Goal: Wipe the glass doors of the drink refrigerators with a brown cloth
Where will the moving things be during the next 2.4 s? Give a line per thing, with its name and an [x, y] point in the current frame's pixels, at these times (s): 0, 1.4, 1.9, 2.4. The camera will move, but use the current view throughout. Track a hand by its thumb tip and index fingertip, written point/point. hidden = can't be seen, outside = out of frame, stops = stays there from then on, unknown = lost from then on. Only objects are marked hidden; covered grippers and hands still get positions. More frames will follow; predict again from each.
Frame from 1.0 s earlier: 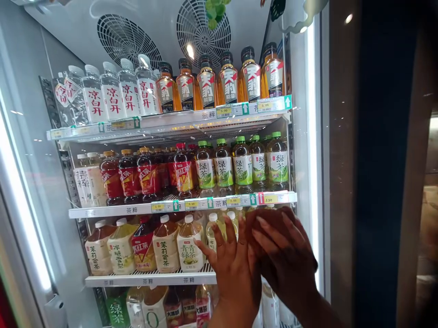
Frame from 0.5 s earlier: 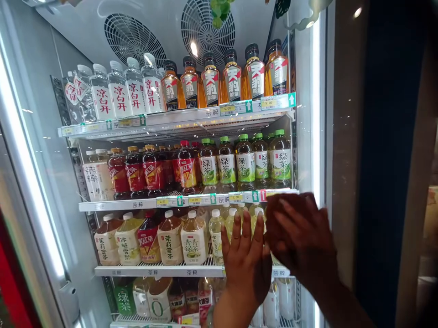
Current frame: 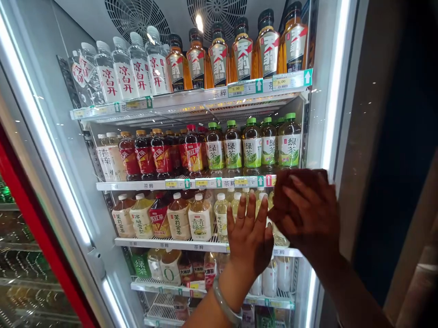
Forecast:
brown cloth: [296, 193] [302, 212] [296, 215] [281, 223]
left hand: [264, 223]/[264, 199] [305, 232]/[313, 206] [303, 235]/[313, 213] [291, 240]/[296, 222]
right hand: [284, 212]/[288, 195] [319, 229]/[318, 205] [306, 227]/[319, 204] unknown

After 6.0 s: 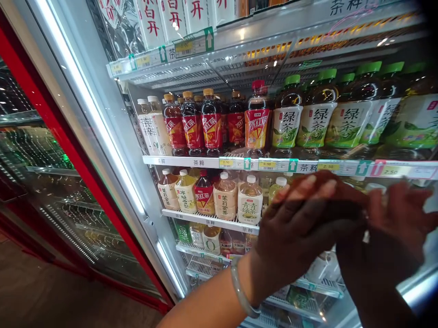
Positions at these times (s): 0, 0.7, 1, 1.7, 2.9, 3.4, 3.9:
brown cloth: [327, 202] [275, 190] [265, 186] [254, 208] [218, 200] [190, 202] [186, 205]
left hand: [330, 226]/[354, 217] [281, 203]/[294, 193] [273, 203]/[288, 191] [258, 220]/[273, 212] [215, 207]/[221, 193] [196, 208]/[193, 194] [190, 214]/[186, 200]
right hand: [346, 215]/[372, 186] [318, 211]/[338, 188] [316, 211]/[341, 187] [275, 205]/[277, 181] [274, 201]/[272, 180] [241, 198]/[249, 175] [197, 199]/[194, 177]

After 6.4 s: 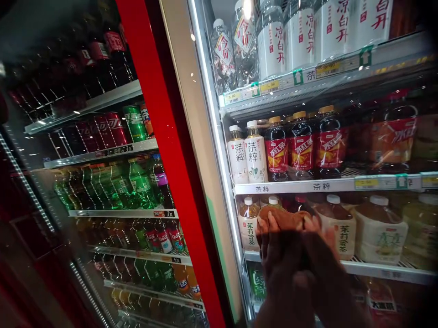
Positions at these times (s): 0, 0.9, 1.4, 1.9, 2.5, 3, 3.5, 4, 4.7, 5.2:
brown cloth: [286, 230] [301, 195] [301, 181] [295, 187] [324, 213] [345, 223] [371, 219] [393, 218] outside outside
left hand: [305, 279]/[293, 242] [270, 216]/[250, 183] [259, 208]/[257, 184] [261, 206]/[261, 184] [289, 195]/[295, 167] [293, 195]/[299, 167] [299, 197]/[317, 171] [324, 195]/[340, 165] [380, 183]/[413, 142] [397, 186]/[437, 147]
right hand: [299, 271]/[305, 242] [302, 202]/[302, 174] [311, 192]/[305, 168] [307, 198]/[299, 179] [337, 212]/[328, 193] [346, 217]/[340, 199] [371, 212]/[360, 193] [385, 217]/[387, 199] outside outside

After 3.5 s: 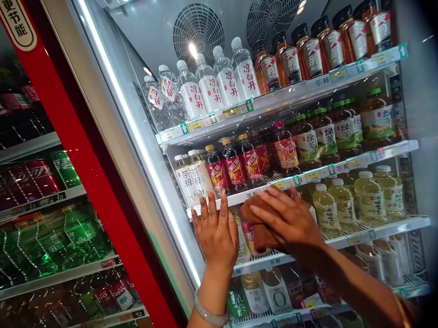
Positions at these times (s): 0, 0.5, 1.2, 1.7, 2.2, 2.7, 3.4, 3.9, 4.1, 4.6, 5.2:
brown cloth: [260, 221] [276, 215] [298, 168] [337, 144] [316, 153] [326, 149] [397, 145] [425, 131] [420, 101] outside outside
left hand: [226, 213]/[224, 193] [239, 209]/[234, 187] [263, 193]/[259, 168] [275, 193]/[274, 169] [279, 184]/[277, 159] [291, 179]/[288, 154] [343, 148]/[340, 119] [378, 145]/[386, 115] [398, 124]/[395, 94] [422, 118]/[423, 86] [433, 103]/outside
right hand: [263, 215]/[251, 204] [277, 215]/[268, 203] [296, 177]/[290, 159] [318, 165]/[340, 137] [314, 169]/[316, 150] [326, 164]/[330, 146] [386, 149]/[392, 127] [411, 137]/[416, 115] [420, 114]/[433, 85] outside outside

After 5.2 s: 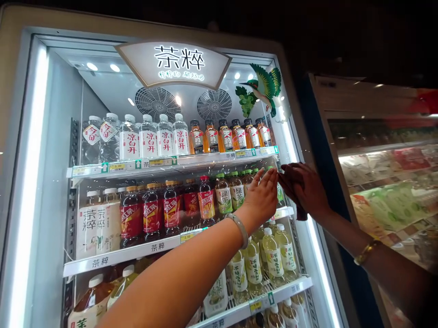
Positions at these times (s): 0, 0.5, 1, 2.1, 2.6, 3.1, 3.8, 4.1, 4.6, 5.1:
brown cloth: [292, 184] [289, 170] [278, 155] [216, 162] [197, 163] [164, 184] [116, 157] [121, 159] [81, 161] [72, 142]
left hand: [274, 190]/[277, 172] [264, 172]/[265, 155] [247, 169]/[250, 150] [205, 165]/[205, 146] [187, 170]/[188, 150] [143, 174]/[149, 152] [101, 179]/[109, 157] [82, 180]/[86, 155] [50, 179]/[54, 152] [42, 167]/[43, 141]
right hand: [292, 178]/[289, 165] [284, 166]/[282, 155] [273, 155]/[270, 145] [220, 165]/[216, 152] [200, 170]/[195, 156] [167, 186]/[156, 173] [115, 164]/[116, 143] [118, 168]/[114, 148] [81, 170]/[66, 154] [70, 149]/[58, 134]

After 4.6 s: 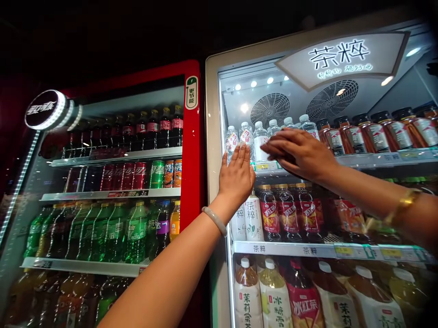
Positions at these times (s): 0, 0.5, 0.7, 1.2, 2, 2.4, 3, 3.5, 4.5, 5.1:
brown cloth: [277, 153] [265, 138] [264, 155] [300, 150] [320, 140] [340, 133] [385, 133] [430, 117] outside [415, 135]
left hand: [249, 167]/[247, 147] [243, 158]/[240, 139] [245, 155]/[242, 136] [277, 152]/[271, 132] [303, 147]/[301, 125] [327, 138]/[317, 118] [335, 142]/[332, 122] [376, 132]/[374, 110] [377, 132]/[373, 111] [380, 138]/[377, 116]
right hand: [274, 161]/[266, 147] [263, 144]/[256, 133] [266, 158]/[254, 150] [302, 152]/[289, 143] [327, 141]/[318, 131] [342, 139]/[331, 126] [380, 134]/[364, 123] [424, 118]/[411, 104] outside [425, 143]/[410, 126]

